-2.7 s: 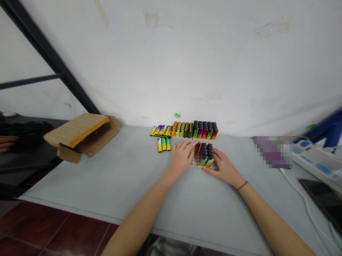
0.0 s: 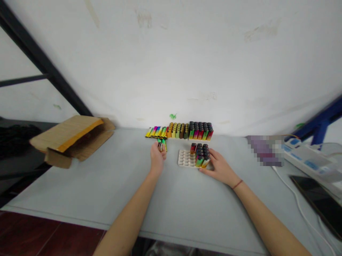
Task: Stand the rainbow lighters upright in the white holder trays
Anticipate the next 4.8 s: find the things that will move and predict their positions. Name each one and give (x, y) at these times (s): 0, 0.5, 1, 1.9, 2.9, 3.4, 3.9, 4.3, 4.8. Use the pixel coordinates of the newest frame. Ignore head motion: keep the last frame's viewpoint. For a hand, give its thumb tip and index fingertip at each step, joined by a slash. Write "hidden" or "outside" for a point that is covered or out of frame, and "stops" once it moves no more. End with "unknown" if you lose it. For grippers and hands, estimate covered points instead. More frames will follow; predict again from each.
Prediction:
yellow rainbow lighter: (160, 146) (159, 148) (176, 145) (193, 152) stops
green rainbow lighter: (160, 142) (160, 142) (160, 142) (160, 142) (155, 143) (156, 145) (152, 146) (154, 146) (157, 146)
left hand: (157, 140)/(162, 149) (156, 141)/(160, 149) (179, 145)/(177, 143) (193, 153)/(195, 149) (156, 145)/(157, 145) (153, 136)/(161, 145) (149, 138)/(154, 147) (149, 139)/(156, 149) (153, 138)/(160, 147)

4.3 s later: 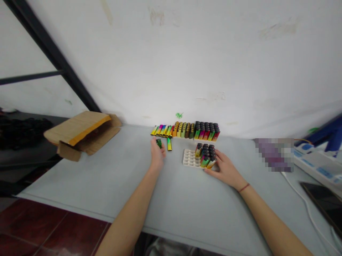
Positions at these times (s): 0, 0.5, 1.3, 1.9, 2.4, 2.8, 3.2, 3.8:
green rainbow lighter: (159, 144) (162, 144) (194, 153) (199, 154) stops
left hand: (154, 136)/(160, 146) (159, 136)/(165, 145) (196, 155)/(199, 151) (196, 155)/(200, 150) (170, 145)/(169, 145) (168, 148)/(168, 143) (168, 148)/(169, 143) (169, 143)/(169, 140)
right hand: (205, 170)/(207, 152) (205, 169)/(207, 152) (205, 169)/(206, 153) (204, 169)/(207, 153) (204, 169)/(207, 153) (205, 169)/(207, 153) (221, 165)/(221, 156) (240, 158)/(234, 150)

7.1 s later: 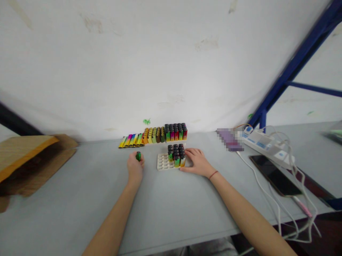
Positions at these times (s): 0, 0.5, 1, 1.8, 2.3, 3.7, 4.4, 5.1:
green rainbow lighter: hidden (134, 156) (138, 157) (168, 159) stops
white and yellow rainbow lighter: (122, 142) (122, 142) (122, 142) (122, 142) (122, 142) (123, 144) (135, 149) (138, 152)

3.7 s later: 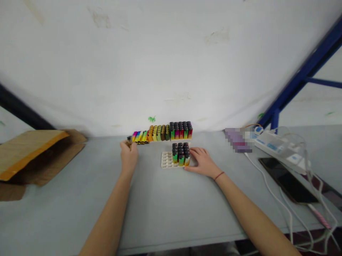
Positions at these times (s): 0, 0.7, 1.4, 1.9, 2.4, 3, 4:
white and yellow rainbow lighter: (129, 140) (141, 145) (144, 149) (146, 152) (146, 152) hidden (156, 154)
left hand: (131, 143)/(128, 140) (143, 144)/(146, 146) unknown

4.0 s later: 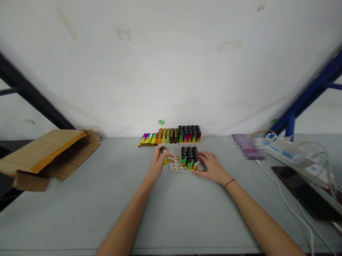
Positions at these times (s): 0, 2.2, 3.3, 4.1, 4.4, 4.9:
white and yellow rainbow lighter: (165, 156) (184, 163) stops
green rainbow lighter: hidden (143, 137) (150, 145) (165, 153) stops
left hand: (168, 151)/(166, 150) (149, 137)/(144, 140) (147, 139)/(151, 141) (163, 145)/(166, 155) stops

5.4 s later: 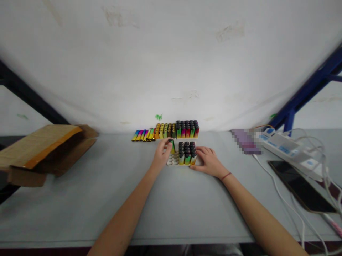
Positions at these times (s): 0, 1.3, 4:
blue rainbow lighter: (136, 135) (136, 135) (156, 146)
left hand: (172, 143)/(172, 141) (174, 148)/(177, 143) (153, 139)/(158, 146)

